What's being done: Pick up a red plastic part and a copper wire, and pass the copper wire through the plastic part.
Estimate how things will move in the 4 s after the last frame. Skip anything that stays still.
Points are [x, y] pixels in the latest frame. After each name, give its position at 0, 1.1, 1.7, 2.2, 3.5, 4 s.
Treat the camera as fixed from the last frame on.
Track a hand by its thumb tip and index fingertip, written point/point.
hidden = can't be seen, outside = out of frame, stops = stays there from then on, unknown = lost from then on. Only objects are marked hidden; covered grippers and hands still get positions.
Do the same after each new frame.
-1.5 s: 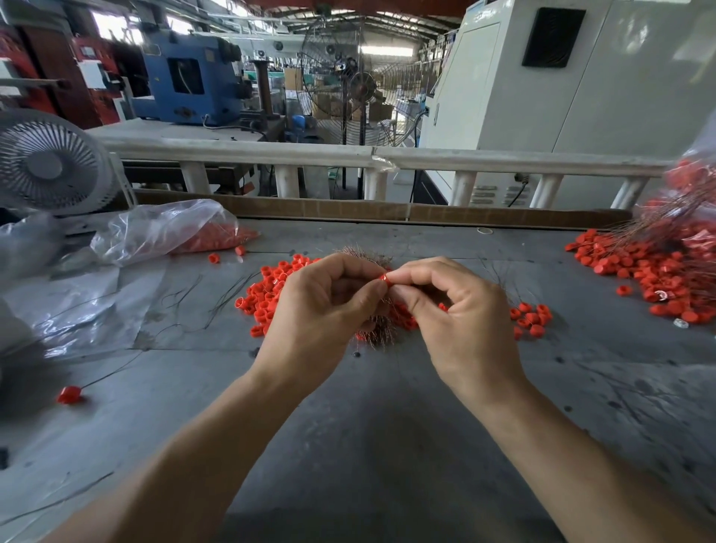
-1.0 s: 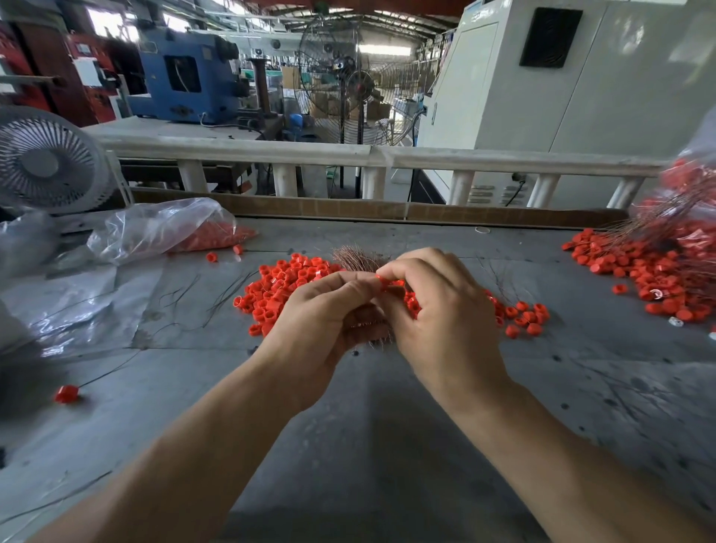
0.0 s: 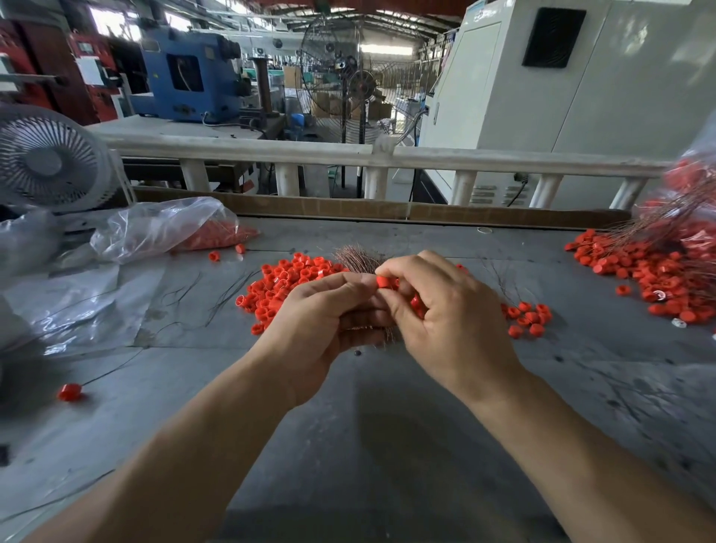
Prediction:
red plastic part: [384, 281] [376, 306] [399, 295] hidden hidden hidden
thin copper wire: hidden [352, 287] [365, 284] [504, 282] hidden hidden
left hand: [371, 282]/[385, 289] [330, 272]/[340, 276] [329, 271]/[337, 270] [333, 289]/[344, 288] [346, 328]/[342, 333] [359, 314]/[352, 323]
right hand: [384, 289]/[384, 278] [379, 311]/[372, 298] [401, 298]/[398, 288] [530, 309]/[523, 300] [391, 320]/[386, 309] [368, 325]/[355, 309]

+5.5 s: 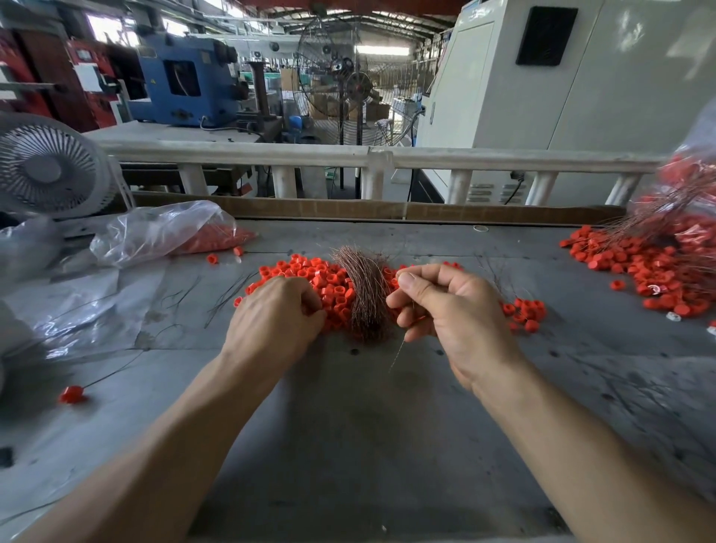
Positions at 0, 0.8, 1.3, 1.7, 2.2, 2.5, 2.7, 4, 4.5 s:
thin copper wire: [403, 339] [383, 290] [383, 287] [385, 286] [382, 286] [380, 285] [381, 287] [383, 283] hidden
left hand: [320, 310]/[317, 310] [370, 292]/[359, 271] [371, 296]/[381, 267] [373, 298]/[387, 271] [374, 295]/[378, 269] [368, 296]/[371, 274] [371, 297]/[370, 277] [364, 283]/[375, 271] [363, 280]/[369, 272]
right hand: [402, 279]/[396, 281] [385, 281]/[380, 287] [387, 280]/[381, 285] [387, 279]/[382, 282] [385, 282]/[381, 290] [382, 285]/[381, 293] [383, 287]/[381, 296] [392, 290]/[379, 276] [413, 290]/[406, 285]

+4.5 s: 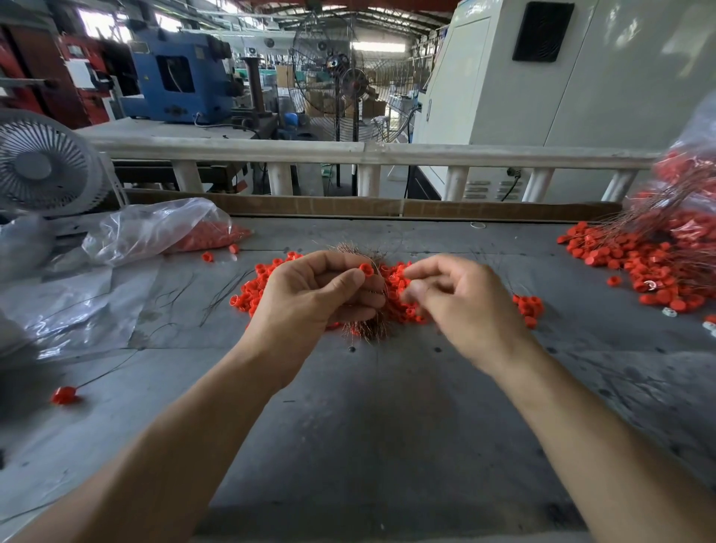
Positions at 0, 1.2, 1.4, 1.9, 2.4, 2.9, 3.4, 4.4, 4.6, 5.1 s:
red plastic part: [366, 269] [367, 271] [370, 275] [375, 280] [381, 283] [378, 281] [375, 277] stops
small red plastic cap: hidden [406, 279] [400, 277] [392, 274] [383, 280] hidden hidden hidden hidden hidden
left hand: [360, 275]/[367, 268] [361, 279]/[368, 273] [362, 279]/[370, 274] [368, 287]/[375, 279] [373, 291]/[384, 284] [371, 289]/[381, 282] [368, 284]/[377, 286] [368, 281]/[382, 284] [369, 281]/[384, 286] [361, 270]/[382, 295]
right hand: [411, 286]/[404, 281] [406, 285]/[407, 281] [397, 284]/[405, 283] [393, 283]/[396, 277] [388, 287]/[382, 278] [386, 289]/[380, 279] [382, 285]/[379, 277] [382, 280]/[385, 272] [384, 277]/[385, 274] [376, 274]/[382, 271]

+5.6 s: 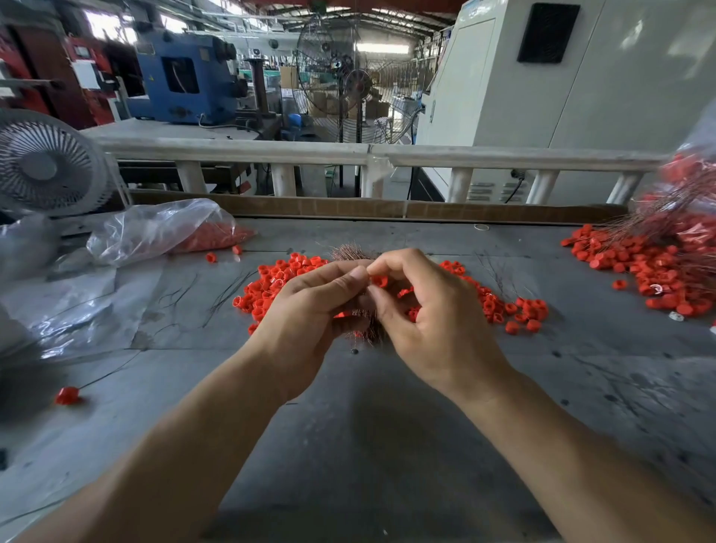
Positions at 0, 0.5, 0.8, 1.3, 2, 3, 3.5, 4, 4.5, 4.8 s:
red plastic part: [379, 281] [375, 283] [375, 295] [376, 305] hidden hidden hidden hidden hidden hidden
thin copper wire: hidden [362, 276] [356, 281] [344, 281] [503, 278] hidden hidden hidden hidden hidden
thin copper wire: hidden hidden hidden hidden hidden hidden [368, 309] [452, 228] [498, 219] [448, 248]
left hand: [359, 277]/[377, 277] [365, 279]/[361, 282] [342, 273]/[347, 279] [316, 260]/[320, 266] [306, 285]/[311, 294] [312, 317]/[298, 306] [315, 315]/[313, 298] [320, 319]/[322, 300] [319, 310]/[318, 298] [349, 297]/[348, 280]
right hand: [372, 287]/[374, 271] [372, 290]/[369, 275] [373, 305]/[367, 294] [373, 316]/[368, 305] [523, 303]/[514, 300] [388, 315]/[386, 299] [373, 309]/[373, 305] [468, 218]/[461, 217] [501, 224]/[503, 210] [450, 247]/[449, 242]

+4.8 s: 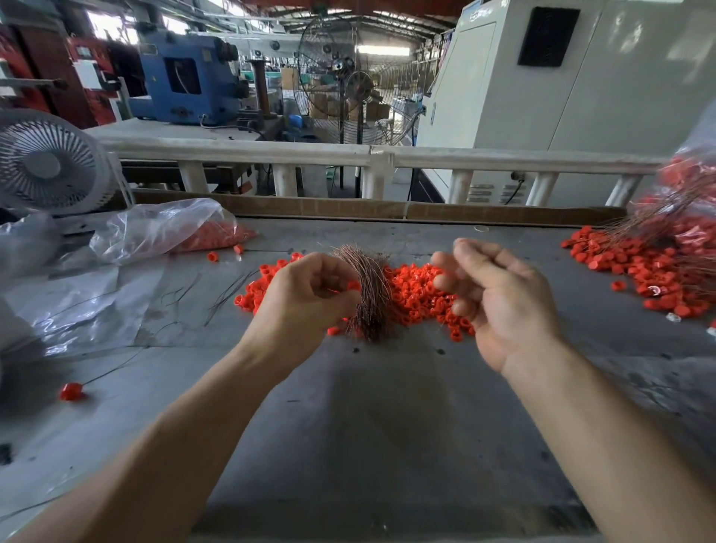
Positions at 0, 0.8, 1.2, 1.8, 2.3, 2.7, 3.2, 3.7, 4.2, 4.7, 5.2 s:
red plastic part: [354, 286] [372, 284] [377, 285] [378, 288] [377, 279] [377, 280] [374, 279] [377, 281] stops
thin copper wire: [452, 252] [383, 289] [386, 290] [388, 290] [390, 289] [387, 289] hidden hidden hidden hidden hidden
small red plastic cap: hidden hidden hidden hidden hidden hidden [460, 335] [445, 319] [428, 301] [408, 279] [395, 290]
left hand: [354, 299]/[354, 283] [371, 298]/[374, 277] [374, 297]/[383, 276] [369, 296]/[382, 275] [369, 289]/[381, 276] [371, 285]/[376, 275] [370, 285]/[372, 275] [374, 288]/[377, 277] [374, 286]/[378, 278] [379, 292]/[385, 281] [376, 291]/[379, 280]
right hand: [454, 250]/[453, 246] [386, 294]/[384, 296] [387, 293]/[384, 298] [390, 290]/[388, 297] [400, 293]/[383, 290] [398, 295]/[391, 292] [446, 318]/[458, 325] [446, 329]/[457, 334] [429, 301]/[426, 297] [411, 287]/[411, 278] [399, 292]/[395, 286]

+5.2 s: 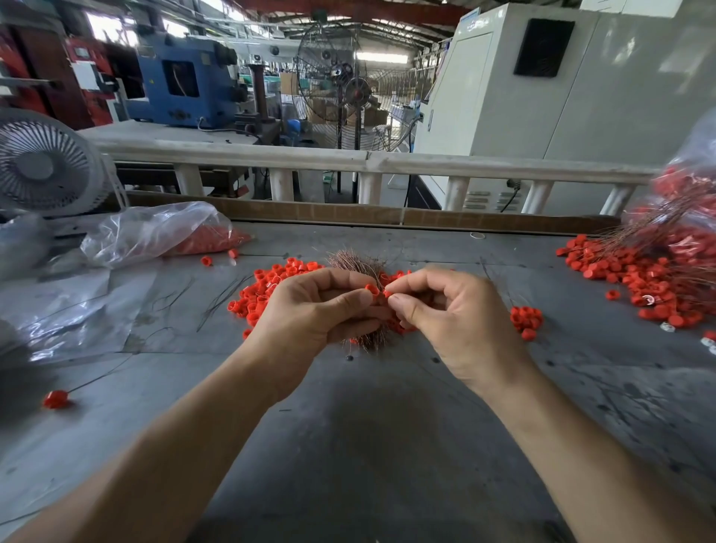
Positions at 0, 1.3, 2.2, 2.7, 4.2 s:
red plastic part: [371, 290] [377, 290] [379, 294] [378, 289] [455, 278]
left hand: [367, 296]/[371, 285] [370, 293]/[380, 291] [370, 297]/[383, 294] [365, 293]/[375, 289] [318, 273]/[331, 276]
right hand: [391, 298]/[386, 292] [373, 306]/[374, 284] [377, 296]/[377, 287] [375, 298]/[375, 277] [452, 280]/[447, 268]

